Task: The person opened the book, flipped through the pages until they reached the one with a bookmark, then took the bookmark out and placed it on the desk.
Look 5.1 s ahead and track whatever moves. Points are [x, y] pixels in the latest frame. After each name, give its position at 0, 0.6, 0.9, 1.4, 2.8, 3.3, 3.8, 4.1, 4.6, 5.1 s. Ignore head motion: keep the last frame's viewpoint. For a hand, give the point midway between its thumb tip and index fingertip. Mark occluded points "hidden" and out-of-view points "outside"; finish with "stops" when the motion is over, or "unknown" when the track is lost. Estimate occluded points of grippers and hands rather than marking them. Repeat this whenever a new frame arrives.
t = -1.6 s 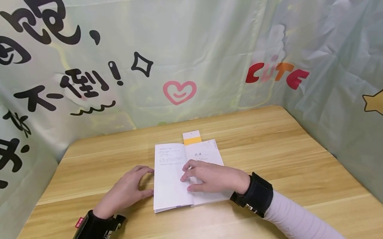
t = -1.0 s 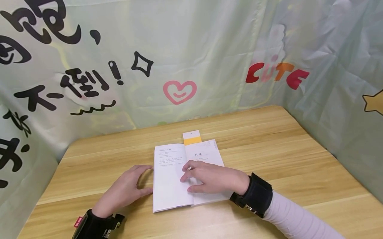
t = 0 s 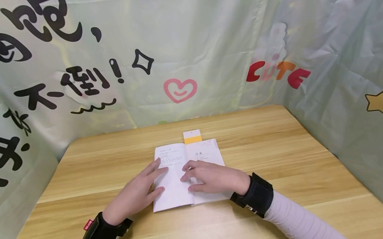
right hand: [189, 187] [190, 184] [191, 183] [195, 173] [222, 155] [224, 156] [223, 156] [222, 155] [222, 152] [222, 150]

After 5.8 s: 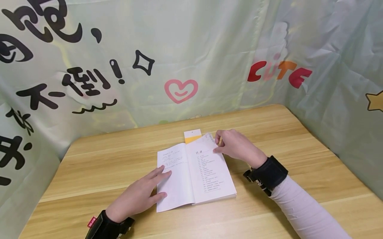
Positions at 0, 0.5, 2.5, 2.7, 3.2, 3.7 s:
right hand: [219, 150] [221, 150] [219, 149] [218, 150] [215, 151] [211, 155]

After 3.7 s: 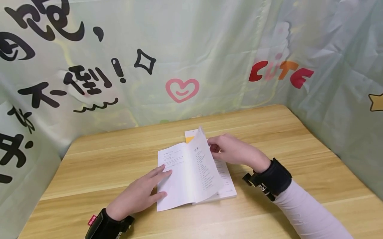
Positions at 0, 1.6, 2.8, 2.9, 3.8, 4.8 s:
left hand: [171, 184] [170, 185] [169, 184] [169, 185] [165, 181] [159, 176]
right hand: [212, 155] [200, 170] [195, 176] [195, 176] [192, 179] [191, 183]

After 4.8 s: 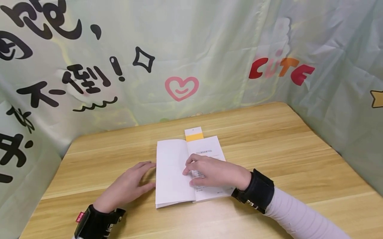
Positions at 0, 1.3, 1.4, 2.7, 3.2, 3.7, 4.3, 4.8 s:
left hand: [159, 175] [171, 177] [171, 178] unknown
right hand: [191, 181] [189, 184] [189, 184] [203, 173] [219, 160] [228, 163] [227, 164] [229, 161]

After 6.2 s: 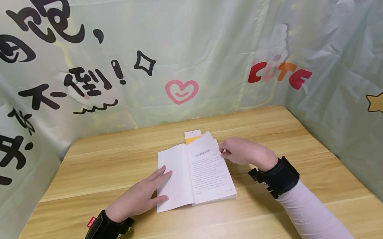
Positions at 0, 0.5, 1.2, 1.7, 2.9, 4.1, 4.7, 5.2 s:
right hand: [227, 158] [224, 157] [217, 160] [208, 161] [199, 169] [194, 175] [192, 180] [191, 184]

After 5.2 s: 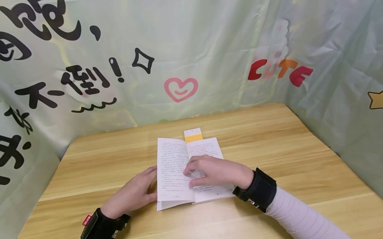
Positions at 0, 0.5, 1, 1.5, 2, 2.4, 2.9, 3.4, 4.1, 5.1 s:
left hand: [169, 181] [164, 179] [159, 177] [154, 168] [171, 177] [173, 182] [172, 183] stops
right hand: [190, 183] [190, 185] [188, 186] [187, 187] [188, 187] [188, 187] [188, 187] [189, 186] [202, 171] [228, 163]

